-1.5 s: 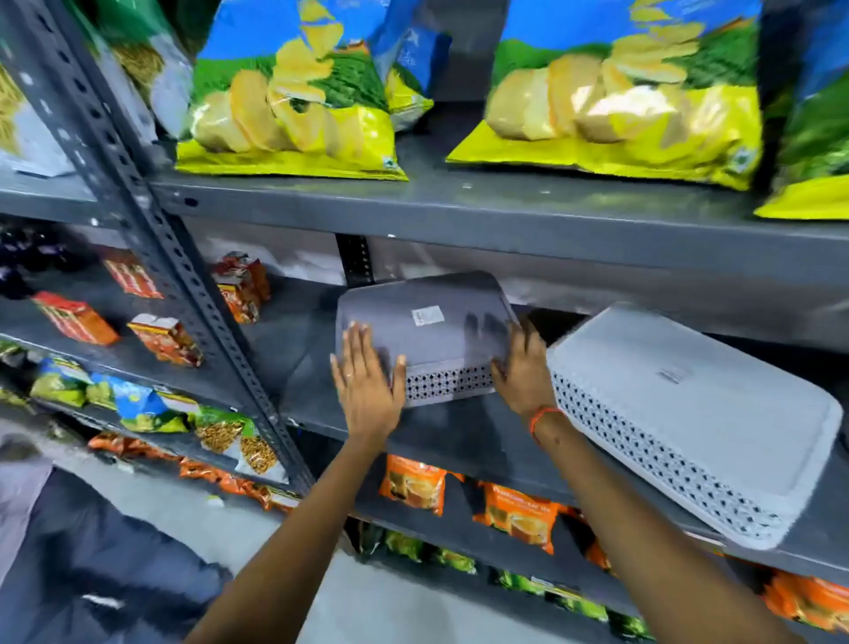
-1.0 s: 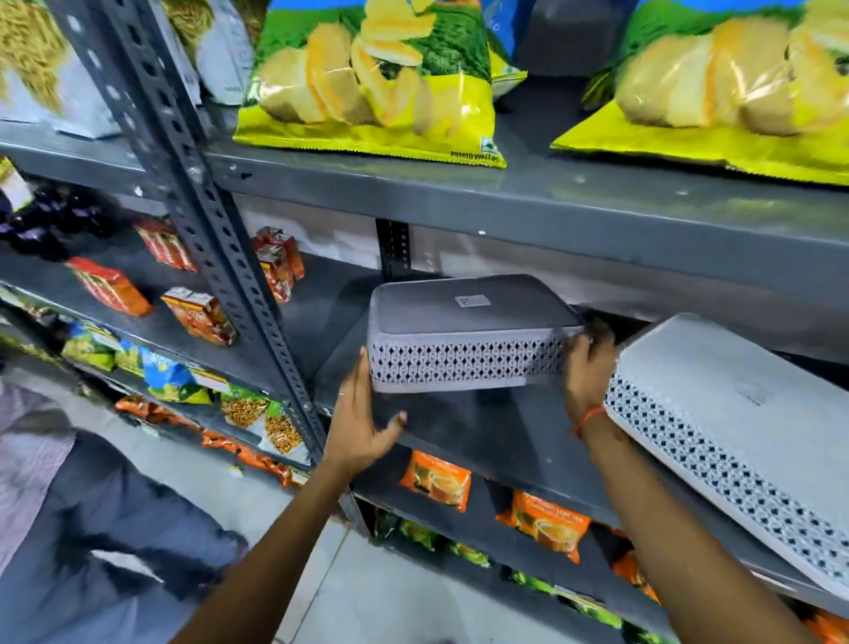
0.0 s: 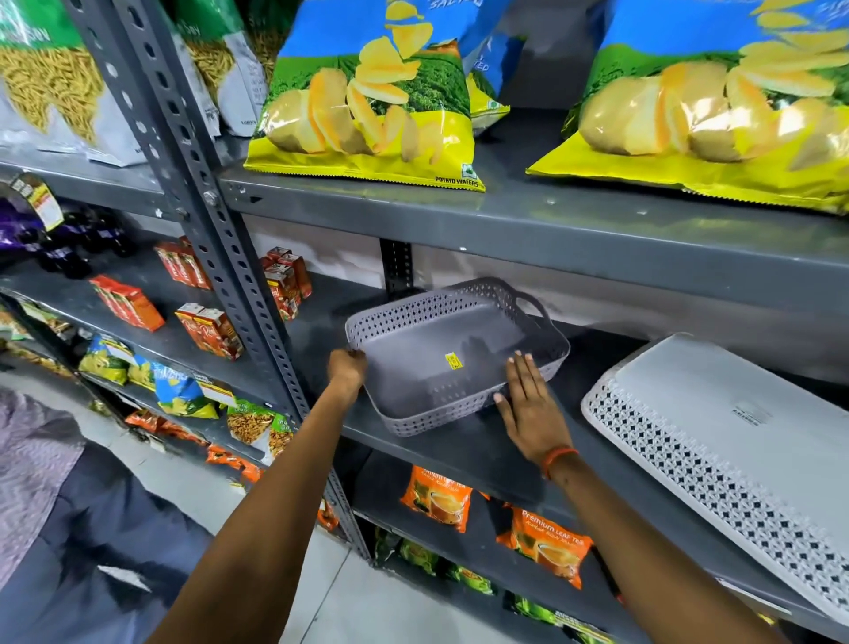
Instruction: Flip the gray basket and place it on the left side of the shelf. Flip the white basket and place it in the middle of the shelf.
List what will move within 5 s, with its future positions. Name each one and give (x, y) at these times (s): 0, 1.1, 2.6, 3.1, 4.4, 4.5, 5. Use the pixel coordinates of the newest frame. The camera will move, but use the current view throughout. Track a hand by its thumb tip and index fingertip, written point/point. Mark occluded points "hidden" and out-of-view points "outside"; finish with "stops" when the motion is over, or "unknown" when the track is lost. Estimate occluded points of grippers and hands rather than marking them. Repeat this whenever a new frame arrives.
gray plastic basket: (454, 356) (434, 357) (409, 350) stops
white plastic basket: (736, 451) (736, 451) (781, 427) (788, 389) (678, 379) (679, 382) (678, 405)
left hand: (361, 358)/(359, 364) (363, 400)/(381, 380) (624, 428)/(638, 379) (634, 379)/(621, 376) (669, 455)/(665, 432) (649, 451)/(656, 440) (584, 443)/(598, 432)
right hand: (502, 392)/(513, 361) (496, 425)/(492, 411) outside outside (760, 460)/(753, 417) (764, 462)/(752, 424) (724, 491)/(713, 463)

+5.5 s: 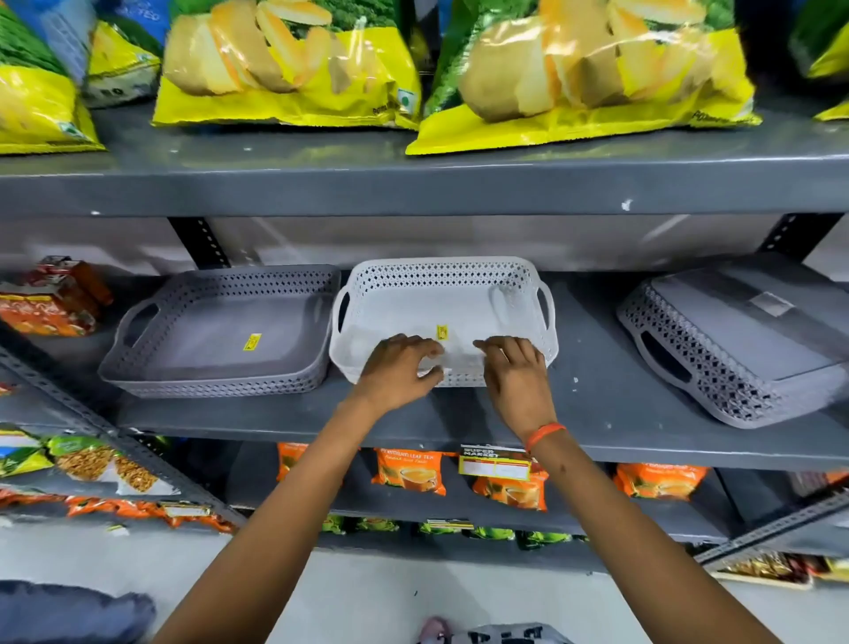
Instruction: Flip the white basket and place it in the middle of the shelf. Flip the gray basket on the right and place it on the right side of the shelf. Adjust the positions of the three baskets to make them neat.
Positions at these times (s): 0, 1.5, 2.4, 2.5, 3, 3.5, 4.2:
white plastic basket: (444, 319) (468, 320) (468, 320) (468, 320) (469, 320) (457, 326) (459, 331)
gray plastic basket: (743, 339) (790, 301) (745, 314) (747, 318) (724, 324) (704, 331) (714, 343)
left hand: (439, 367)/(440, 350) (646, 293)/(664, 300) (677, 378)/(643, 384) (663, 378)/(627, 379) (536, 369)/(506, 349) (524, 384)/(518, 385) (534, 386)/(523, 386)
right hand: (494, 369)/(481, 344) (773, 371)/(764, 350) (737, 377)/(725, 363) (726, 383)/(711, 367) (666, 401)/(667, 379) (650, 395)/(664, 388) (651, 402)/(663, 394)

